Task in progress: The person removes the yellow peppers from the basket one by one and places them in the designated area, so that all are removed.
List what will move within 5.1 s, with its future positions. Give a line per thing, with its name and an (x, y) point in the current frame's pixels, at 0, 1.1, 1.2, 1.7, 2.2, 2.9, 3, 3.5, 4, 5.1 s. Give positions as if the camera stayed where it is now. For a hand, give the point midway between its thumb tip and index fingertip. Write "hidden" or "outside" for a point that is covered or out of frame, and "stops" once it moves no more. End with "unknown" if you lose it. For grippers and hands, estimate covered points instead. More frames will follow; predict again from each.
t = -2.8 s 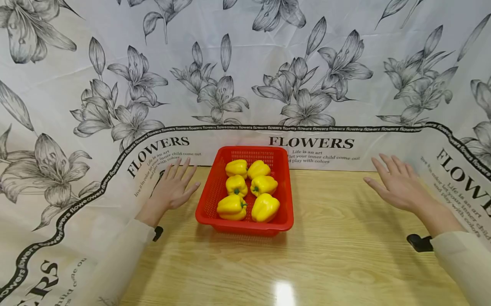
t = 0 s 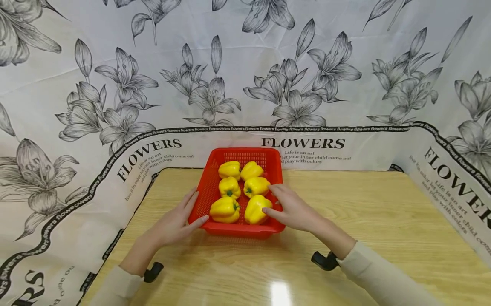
yellow bell pepper: (258, 209) (258, 209) (258, 209) (253, 207) (248, 207) (248, 202) (248, 201) (249, 197) (250, 193) (274, 180)
right hand: (271, 198) (260, 207) (259, 207) (251, 206) (252, 208) (254, 202) (254, 201) (255, 189) (257, 184) (283, 172)

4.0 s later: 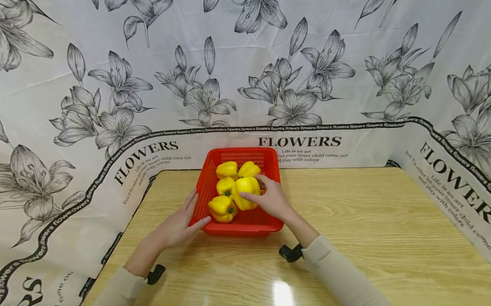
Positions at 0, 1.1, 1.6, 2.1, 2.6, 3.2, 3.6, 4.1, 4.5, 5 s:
yellow bell pepper: (246, 193) (270, 180) (285, 174) (294, 170) (298, 171) (299, 173) stops
right hand: (253, 184) (280, 171) (295, 165) (305, 162) (309, 162) (310, 165) stops

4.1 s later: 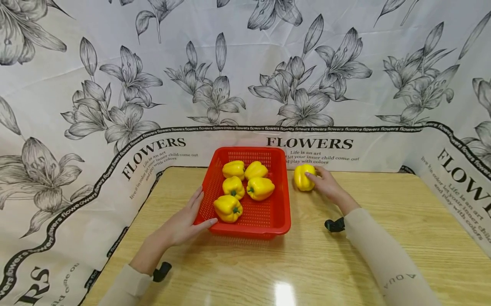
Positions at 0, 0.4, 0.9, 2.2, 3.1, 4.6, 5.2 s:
right hand: (315, 169) (317, 168) (317, 169) (324, 168) (328, 168) (292, 185) (271, 195)

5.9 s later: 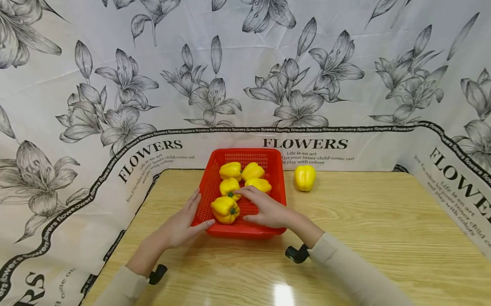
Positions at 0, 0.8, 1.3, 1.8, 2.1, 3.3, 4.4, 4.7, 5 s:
yellow bell pepper: (226, 210) (225, 210) (220, 212) (219, 214) (221, 214) (231, 212) (267, 190) (276, 187) (287, 184)
right hand: (246, 205) (236, 208) (232, 212) (232, 214) (233, 215) (237, 206) (275, 180) (284, 177) (294, 175)

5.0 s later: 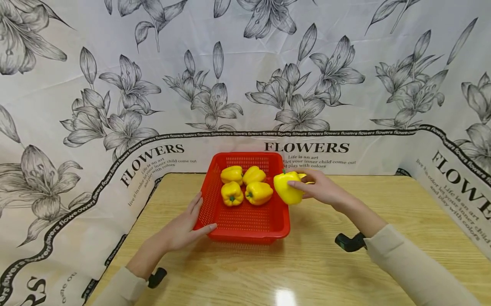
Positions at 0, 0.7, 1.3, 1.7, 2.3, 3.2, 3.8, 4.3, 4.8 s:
yellow bell pepper: (288, 187) (313, 181) (326, 178) (332, 178) (332, 181) stops
right hand: (296, 178) (323, 172) (337, 169) (343, 169) (343, 171) (347, 171) (349, 172) (356, 170) (357, 170)

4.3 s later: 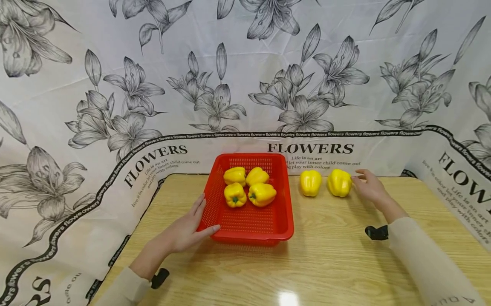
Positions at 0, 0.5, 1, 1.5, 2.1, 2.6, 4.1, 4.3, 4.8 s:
right hand: (361, 172) (361, 171) (341, 174) (321, 180) (297, 183) (278, 188) (263, 194) stops

